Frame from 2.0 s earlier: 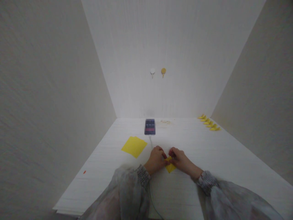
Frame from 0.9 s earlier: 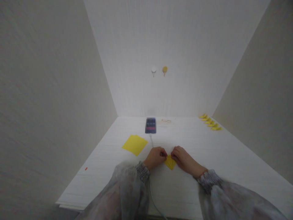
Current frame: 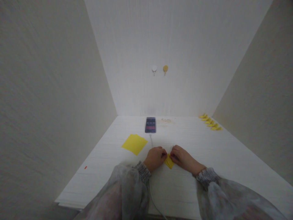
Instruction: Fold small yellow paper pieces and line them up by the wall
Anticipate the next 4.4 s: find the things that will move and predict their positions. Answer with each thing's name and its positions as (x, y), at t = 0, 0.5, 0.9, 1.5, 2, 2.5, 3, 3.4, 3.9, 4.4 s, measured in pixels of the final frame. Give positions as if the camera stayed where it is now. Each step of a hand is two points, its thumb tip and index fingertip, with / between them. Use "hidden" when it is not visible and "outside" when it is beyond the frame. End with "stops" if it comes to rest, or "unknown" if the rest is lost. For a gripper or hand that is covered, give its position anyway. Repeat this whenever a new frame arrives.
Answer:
folded yellow paper: (169, 161) (171, 163) (171, 163) (172, 164) (173, 166) (174, 165) (175, 166) (173, 166) (173, 165) (172, 168)
left hand: (165, 155)/(167, 156) (167, 159)/(170, 159) (168, 160)/(170, 160) (168, 161)/(171, 160) (172, 161)/(170, 162) (169, 162)/(170, 162) (170, 162)/(169, 162) (169, 160)/(167, 161) (169, 160)/(167, 161) (169, 164)/(169, 163)
right hand: (172, 156)/(171, 158) (174, 158)/(173, 161) (173, 159)/(173, 162) (175, 162)/(173, 163) (174, 162)/(173, 163) (181, 163)/(177, 165) (178, 163)/(173, 162) (176, 162)/(172, 161) (179, 163)/(176, 163) (177, 165)/(177, 166)

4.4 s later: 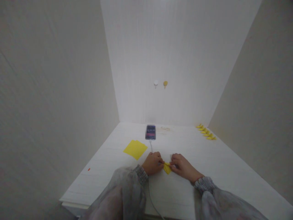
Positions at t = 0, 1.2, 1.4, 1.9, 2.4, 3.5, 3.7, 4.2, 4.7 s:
folded yellow paper: (167, 168) (165, 157) (165, 157) (167, 159) (165, 156) stops
left hand: (164, 165)/(165, 164) (165, 157)/(165, 156) (166, 156)/(165, 156) (168, 158)/(167, 157) (166, 153)/(164, 150) (163, 155)/(165, 152) stops
right hand: (171, 165)/(171, 167) (166, 151)/(167, 148) (167, 151)/(167, 148) (168, 154)/(168, 152) (167, 156)/(166, 152) (167, 157)/(168, 157) (168, 157)/(167, 155) (169, 158)/(165, 156) (170, 159)/(165, 158)

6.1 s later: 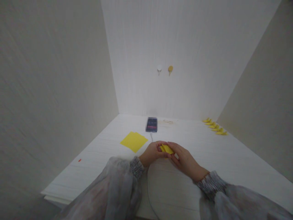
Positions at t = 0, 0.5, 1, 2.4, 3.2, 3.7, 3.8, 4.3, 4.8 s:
folded yellow paper: (167, 149) (167, 148) (167, 148) (168, 154) (168, 155) (169, 154) (169, 154) (170, 155) (169, 156)
left hand: (170, 157)/(169, 145) (171, 157)/(169, 141) (172, 158)/(172, 144) (169, 156)/(169, 148) (168, 157)/(167, 146) (167, 142)/(167, 147) (168, 143)/(167, 147) (171, 151)/(167, 147) (171, 152)/(167, 148)
right hand: (173, 154)/(166, 144) (172, 152)/(168, 143) (173, 151)/(169, 145) (171, 149)/(167, 149) (171, 149)/(167, 148) (172, 149)/(167, 148) (172, 149)/(167, 148) (172, 149)/(168, 150) (171, 150)/(168, 150)

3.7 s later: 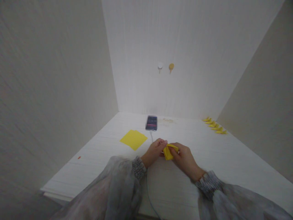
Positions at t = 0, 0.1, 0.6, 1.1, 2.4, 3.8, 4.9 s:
folded yellow paper: (169, 152) (169, 152) (170, 154) (169, 155) (168, 157) (167, 160) (167, 160)
left hand: (167, 141)/(167, 145) (168, 142)/(167, 145) (171, 150)/(167, 146) (171, 151)/(167, 146) (171, 152)/(167, 151) (170, 153)/(167, 153) (170, 154)/(167, 154)

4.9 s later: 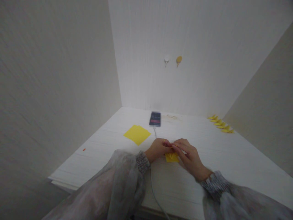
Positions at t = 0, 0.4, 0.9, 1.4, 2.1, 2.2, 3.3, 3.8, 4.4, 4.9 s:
folded yellow paper: (172, 156) (172, 157) (172, 157) (172, 157) (173, 156) (173, 156) (174, 154) (174, 151) (173, 145) (173, 149)
left hand: (175, 151)/(171, 150) (176, 151)/(171, 151) (176, 152)/(171, 151) (176, 152)/(172, 151) (176, 150)/(174, 149) (176, 150)/(174, 150) (176, 149)/(175, 145) (175, 146)/(175, 144) (174, 142)/(173, 140) (176, 146)/(173, 142)
right hand: (175, 148)/(170, 146) (175, 148)/(170, 146) (175, 148)/(171, 147) (175, 148)/(170, 147) (174, 146)/(172, 147) (174, 146)/(172, 148) (175, 148)/(173, 147) (179, 144)/(174, 141) (180, 143)/(175, 139) (177, 143)/(173, 140)

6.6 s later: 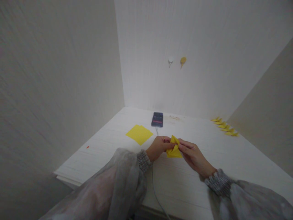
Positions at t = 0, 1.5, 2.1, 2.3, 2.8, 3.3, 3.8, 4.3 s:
left hand: (177, 145)/(177, 146) (177, 148)/(178, 143) (177, 150)/(176, 145) (177, 150)/(175, 144) (177, 152)/(176, 145) (176, 151)/(176, 146) (176, 151)/(178, 146) (178, 148)/(178, 147)
right hand: (179, 146)/(172, 140) (177, 144)/(173, 142) (178, 145)/(175, 146) (177, 145)/(175, 145) (177, 146)/(174, 144) (177, 147)/(173, 144) (178, 146)/(175, 145) (179, 145)/(174, 142)

